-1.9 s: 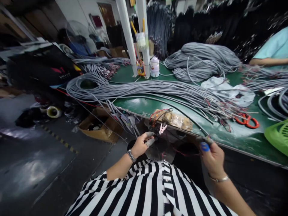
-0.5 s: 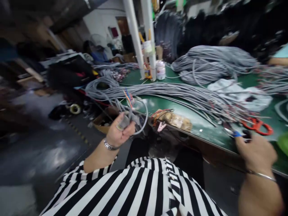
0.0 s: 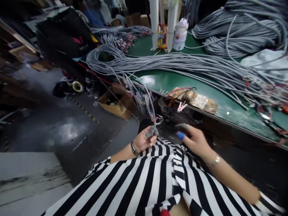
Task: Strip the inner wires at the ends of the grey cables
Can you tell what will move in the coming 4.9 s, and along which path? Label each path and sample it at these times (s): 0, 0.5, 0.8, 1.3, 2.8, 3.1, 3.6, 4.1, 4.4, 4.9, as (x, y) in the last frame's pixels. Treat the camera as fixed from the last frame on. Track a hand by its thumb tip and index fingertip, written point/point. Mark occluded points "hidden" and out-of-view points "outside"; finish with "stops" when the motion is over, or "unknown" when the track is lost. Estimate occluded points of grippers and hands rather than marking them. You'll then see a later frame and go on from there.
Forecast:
grey cable with coloured inner wires: (152, 114) (154, 114) (156, 113) (155, 113) (146, 113) (147, 112) (147, 113) stops
left hand: (153, 131)/(155, 134) (162, 130)/(165, 133) (157, 127)/(161, 129) (160, 127)/(163, 130) (171, 125)/(172, 123) (170, 124)/(171, 121) (171, 120)/(168, 119) stops
right hand: (181, 133)/(179, 127) (168, 123)/(170, 126) (173, 123)/(176, 128) (168, 128)/(165, 127) (177, 120)/(179, 119) (177, 120)/(178, 119) (170, 128)/(169, 125) (168, 120)/(175, 118) (173, 118)/(174, 120) (170, 130)/(167, 128)

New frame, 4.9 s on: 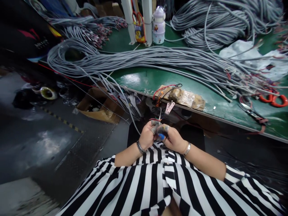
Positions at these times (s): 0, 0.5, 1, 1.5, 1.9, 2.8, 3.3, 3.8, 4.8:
grey cable with coloured inner wires: (134, 123) (136, 119) (135, 117) (135, 117) (135, 119) (132, 118) (134, 118) (133, 119) (133, 120)
left hand: (161, 126)/(158, 125) (155, 125)/(154, 126) (162, 120)/(161, 119) (165, 118)/(164, 118) (167, 120)/(166, 119) (156, 130)/(156, 126) (164, 119)/(164, 116) stops
right hand: (160, 136)/(157, 134) (171, 127)/(169, 128) (177, 102)/(174, 110) (175, 99)/(168, 108) (174, 99)/(168, 107) (176, 101)/(169, 112) (174, 99)/(169, 108) stops

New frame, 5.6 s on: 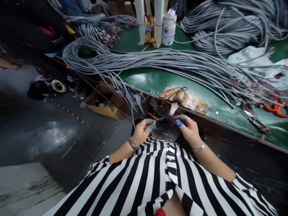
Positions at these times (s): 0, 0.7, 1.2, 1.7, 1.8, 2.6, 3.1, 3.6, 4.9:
grey cable with coloured inner wires: (133, 120) (135, 125) (134, 126) (133, 127) (133, 126) (140, 115) (144, 117) (146, 118) (152, 120)
left hand: (154, 126)/(155, 123) (160, 131)/(160, 129) (159, 133)/(161, 130) (157, 133)/(159, 133) (157, 133)/(159, 132) (155, 126)/(156, 128) (151, 135)/(152, 136) (154, 139)/(155, 139) (160, 121)/(161, 121)
right hand: (176, 122)/(175, 120) (167, 127)/(171, 120) (164, 140)/(159, 137) (168, 129)/(166, 129) (170, 129)/(170, 131) (161, 135)/(161, 134) (159, 139)/(152, 134) (177, 119)/(179, 124) (186, 108)/(180, 115)

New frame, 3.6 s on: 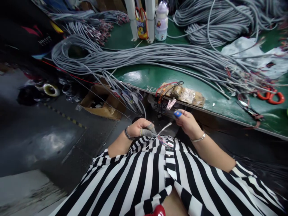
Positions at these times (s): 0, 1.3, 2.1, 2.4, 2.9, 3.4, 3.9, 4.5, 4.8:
grey cable with coloured inner wires: (144, 114) (148, 119) (155, 114) (155, 114) (155, 118) (149, 125) (155, 115) (156, 117) (154, 123)
left hand: (153, 134)/(154, 135) (159, 116)/(159, 116) (164, 112)/(163, 111) (165, 111)/(163, 112) (164, 117)/(162, 117) (156, 124)/(157, 123) (163, 114)/(162, 114) (165, 115)/(163, 116) (162, 122)/(161, 122)
right hand: (175, 113)/(177, 118) (183, 101)/(178, 109) (176, 98)/(170, 107) (176, 97)/(170, 105) (180, 99)/(171, 107) (179, 100)/(172, 112) (173, 98)/(172, 106) (174, 99)/(171, 106) (179, 100)/(172, 108)

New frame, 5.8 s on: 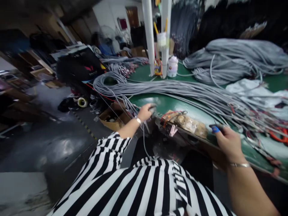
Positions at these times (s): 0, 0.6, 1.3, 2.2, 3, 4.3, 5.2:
grey cable with coloured inner wires: hidden hidden (165, 73) (126, 140) (125, 133) (132, 136) (132, 135)
left hand: (155, 108)/(156, 105) (152, 96)/(146, 94) (169, 78)/(166, 80) (141, 159)/(144, 158) (162, 148)/(160, 147) (160, 156)/(164, 152) (159, 155)/(156, 159)
right hand: (213, 126)/(212, 128) (213, 125)/(211, 125) (214, 125)/(211, 127) (179, 154)/(172, 149) (175, 159)/(173, 162) (176, 153)/(180, 158) (177, 156)/(179, 159)

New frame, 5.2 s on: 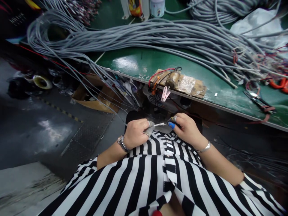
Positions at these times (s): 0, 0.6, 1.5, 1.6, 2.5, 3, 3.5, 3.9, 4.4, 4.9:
grey cable with coloured inner wires: (110, 110) (108, 110) (107, 108) (107, 108) (113, 110) (115, 109) (118, 99) (116, 99) (115, 100) (114, 104)
left hand: (151, 127)/(147, 132) (150, 125)/(150, 125) (150, 127)/(151, 129) (150, 126)/(150, 127) (155, 123)/(156, 124) (158, 124)/(157, 126) (154, 123)/(153, 124) (155, 124)/(154, 125) (154, 124)/(154, 125) (152, 127)/(152, 130)
right hand: (171, 124)/(173, 127) (174, 121)/(177, 124) (167, 125)/(170, 129) (166, 128)/(169, 130) (166, 125)/(171, 131) (174, 123)/(175, 124) (179, 121)/(185, 124) (175, 121)/(180, 123) (173, 123)/(175, 123) (174, 123)/(175, 123)

